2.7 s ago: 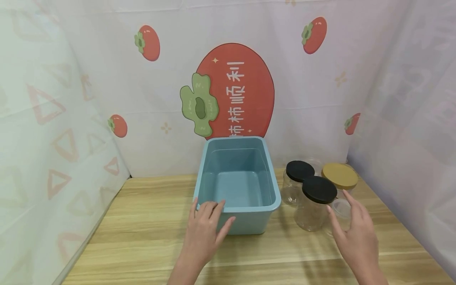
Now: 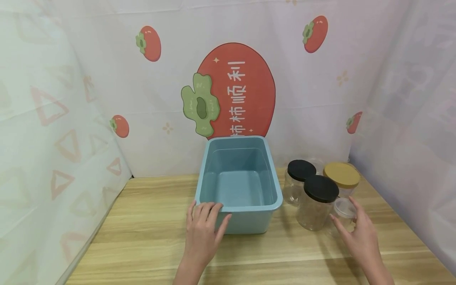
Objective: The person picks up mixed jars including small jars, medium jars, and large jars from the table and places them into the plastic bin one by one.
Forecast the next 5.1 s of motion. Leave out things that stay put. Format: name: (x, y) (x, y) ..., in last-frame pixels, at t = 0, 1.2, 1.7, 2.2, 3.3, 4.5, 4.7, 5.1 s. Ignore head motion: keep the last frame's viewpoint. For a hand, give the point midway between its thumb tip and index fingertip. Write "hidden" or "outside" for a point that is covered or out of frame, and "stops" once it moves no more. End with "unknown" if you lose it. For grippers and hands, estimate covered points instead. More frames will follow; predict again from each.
small clear jar with clear lid: (342, 217) (343, 219) (344, 219) (346, 219) (350, 214) (346, 198) (344, 196) (336, 190)
right hand: (345, 210) (345, 211) (345, 209) (347, 210) (349, 206) (339, 191) (336, 188) (327, 181)

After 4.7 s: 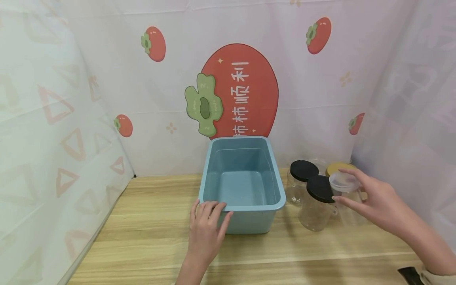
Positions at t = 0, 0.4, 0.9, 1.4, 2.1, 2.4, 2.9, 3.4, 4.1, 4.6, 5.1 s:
small clear jar with clear lid: (347, 196) (340, 190) (330, 185) (326, 182) (319, 176) (317, 173) (313, 168) (309, 163) (300, 157) (294, 155) (290, 154)
right hand: (339, 188) (330, 181) (321, 177) (314, 171) (308, 165) (305, 162) (302, 157) (297, 153) (288, 147) (282, 146) (277, 145)

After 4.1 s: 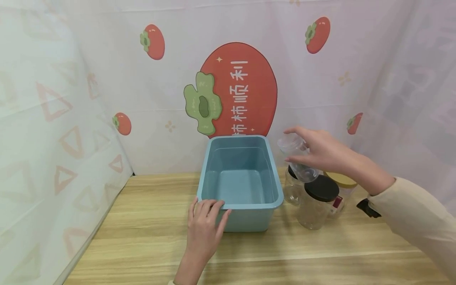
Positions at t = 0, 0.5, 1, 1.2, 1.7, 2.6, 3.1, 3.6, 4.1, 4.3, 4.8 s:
small clear jar with clear lid: (298, 157) (292, 155) (286, 154) (284, 154) (276, 153) (267, 155) (263, 156) (256, 157) (253, 158) (252, 158) (248, 161)
right hand: (286, 147) (280, 146) (275, 144) (273, 143) (266, 145) (258, 146) (254, 146) (247, 147) (244, 147) (242, 147) (238, 151)

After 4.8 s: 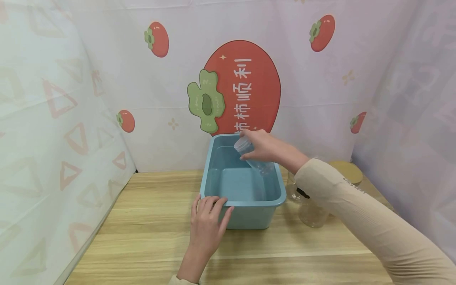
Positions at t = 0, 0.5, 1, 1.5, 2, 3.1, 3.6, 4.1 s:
small clear jar with clear lid: (254, 157) (250, 160) (247, 162) (245, 164) (239, 187) (239, 187) (239, 187) hidden
right hand: (241, 149) (238, 151) (236, 154) (235, 157) (234, 160) (246, 158) stops

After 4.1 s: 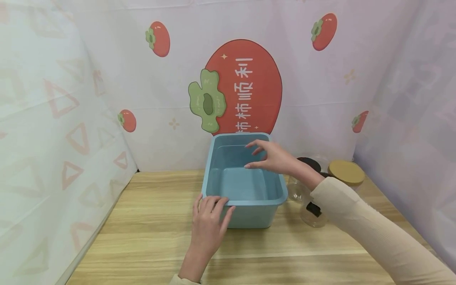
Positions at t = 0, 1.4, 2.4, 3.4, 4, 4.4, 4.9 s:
large clear jar with black lid: (316, 211) (316, 211) (316, 211) (316, 211) (316, 211) (316, 194) (317, 194)
right hand: (247, 158) (267, 163) (285, 169) (302, 176) (313, 178) (321, 179) (327, 180)

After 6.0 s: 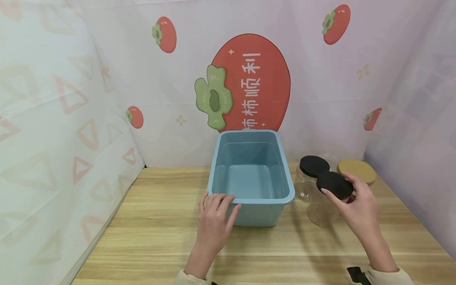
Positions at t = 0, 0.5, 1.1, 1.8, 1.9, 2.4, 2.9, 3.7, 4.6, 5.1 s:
right hand: (335, 183) (334, 186) (328, 188) (325, 187) (326, 187) (328, 186) (328, 184) (327, 181) (325, 179) (325, 177)

